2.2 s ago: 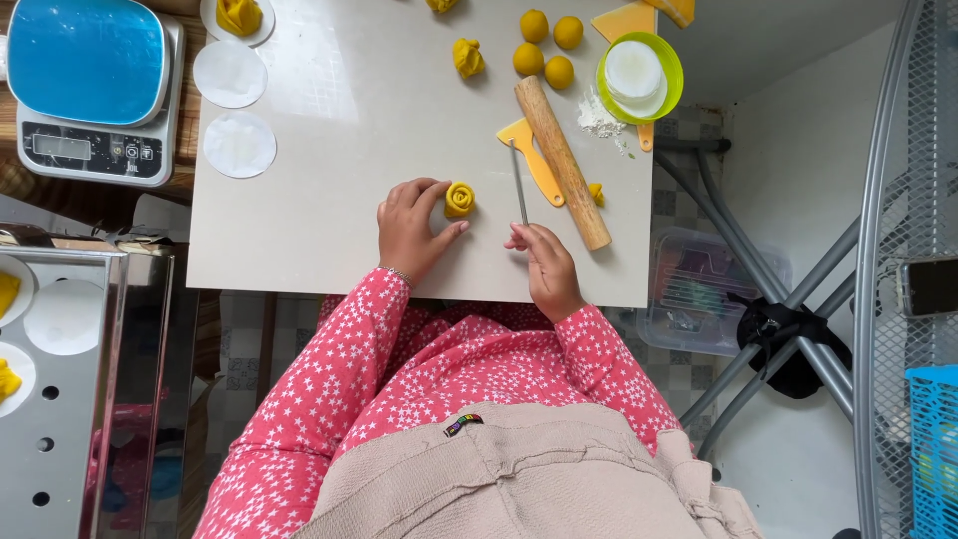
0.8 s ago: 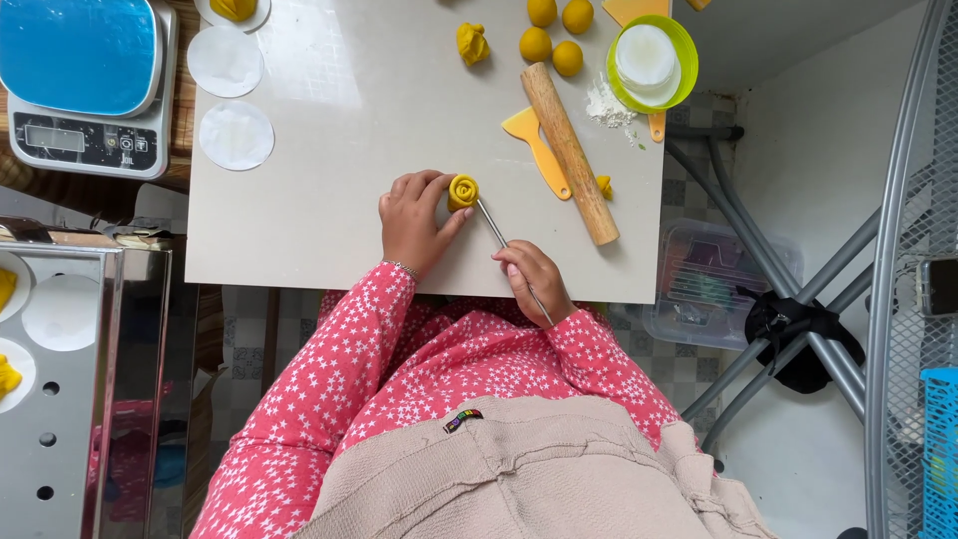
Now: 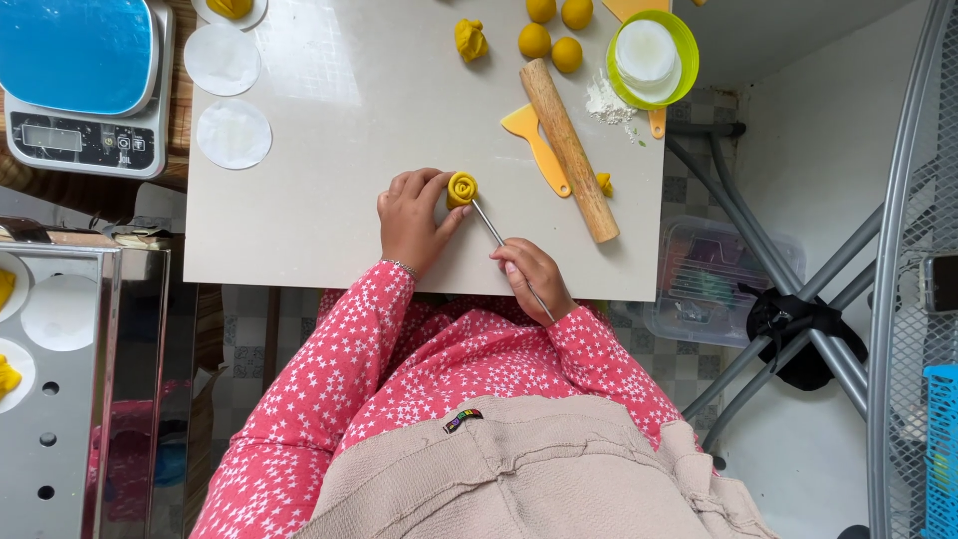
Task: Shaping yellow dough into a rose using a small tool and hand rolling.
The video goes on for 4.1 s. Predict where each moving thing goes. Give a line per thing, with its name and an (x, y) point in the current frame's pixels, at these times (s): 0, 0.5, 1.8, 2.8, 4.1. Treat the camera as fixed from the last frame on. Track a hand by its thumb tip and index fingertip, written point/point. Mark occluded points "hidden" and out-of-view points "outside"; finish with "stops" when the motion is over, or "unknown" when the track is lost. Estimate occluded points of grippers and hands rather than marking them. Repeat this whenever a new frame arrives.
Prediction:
thin metal stick: (510, 256) (511, 257) (512, 256) (520, 241) (537, 171)
left hand: (464, 208)/(451, 178) (464, 207)/(453, 178) (463, 207)/(452, 178) (461, 209)/(451, 178) (467, 247)/(466, 217)
right hand: (513, 262)/(494, 257) (514, 262)/(495, 258) (513, 261)/(494, 257) (514, 245)/(507, 241) (620, 136)/(625, 113)

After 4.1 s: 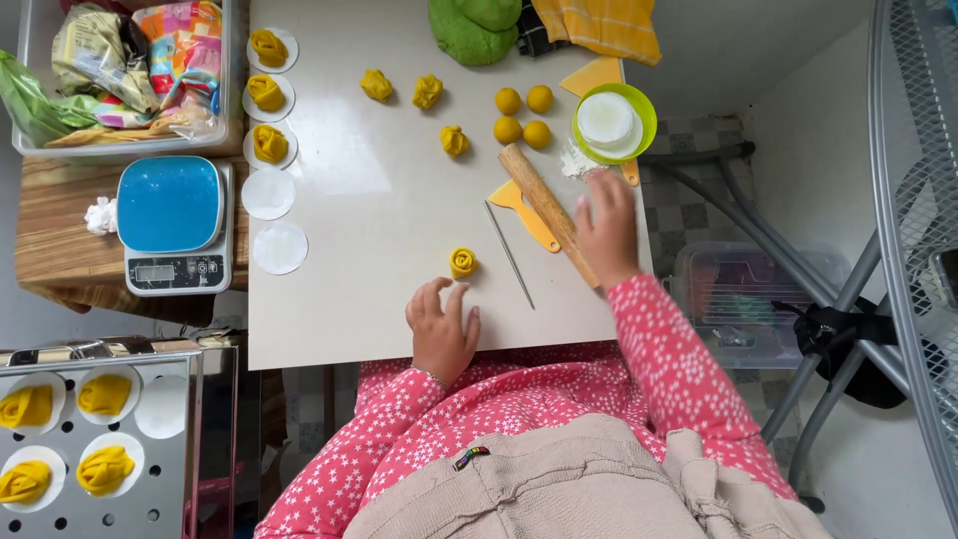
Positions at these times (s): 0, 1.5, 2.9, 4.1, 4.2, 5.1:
small yellow plastic scraper: (524, 213) (524, 213) (524, 213) (527, 248) (521, 268) (540, 260)
white paper circle: hidden (563, 160) (427, 294) stops
left hand: (471, 311)/(465, 285) (567, 273)/(569, 247) (408, 290)/(406, 274) (427, 308)/(429, 284) stops
right hand: (583, 198)/(584, 179) (584, 172)/(575, 163) (530, 268)/(531, 252) (549, 275)/(550, 272) (542, 287)/(543, 288) (554, 274)/(550, 278)

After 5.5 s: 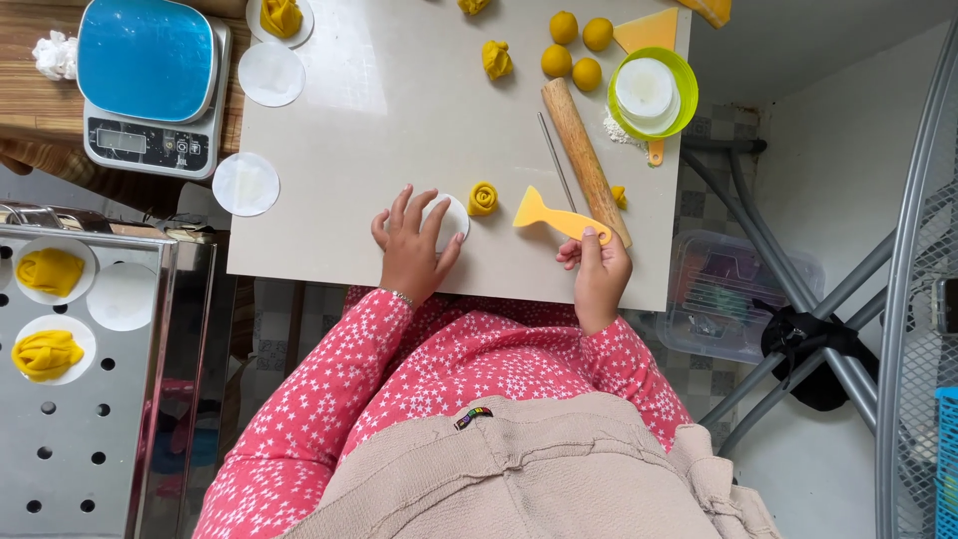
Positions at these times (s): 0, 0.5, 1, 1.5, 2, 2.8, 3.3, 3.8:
yellow dough rose: (482, 199) (485, 198) (480, 195) (481, 196) (467, 200) (440, 220) (441, 221) (449, 219)
small yellow plastic scraper: (558, 220) (530, 220) (525, 216) (523, 215) (514, 218) (487, 229) stops
left hand: (457, 234)/(447, 205) (492, 211)/(488, 173) (485, 207)/(479, 176) (479, 210)/(475, 178) (466, 218)/(459, 182) (440, 240)/(430, 201) stops
right hand: (593, 228)/(577, 239) (566, 232)/(558, 219) (560, 228)/(552, 219) (560, 226)/(553, 224) (554, 227)/(546, 229) (520, 232)/(508, 222) (503, 227)/(504, 214) (506, 226)/(505, 213)

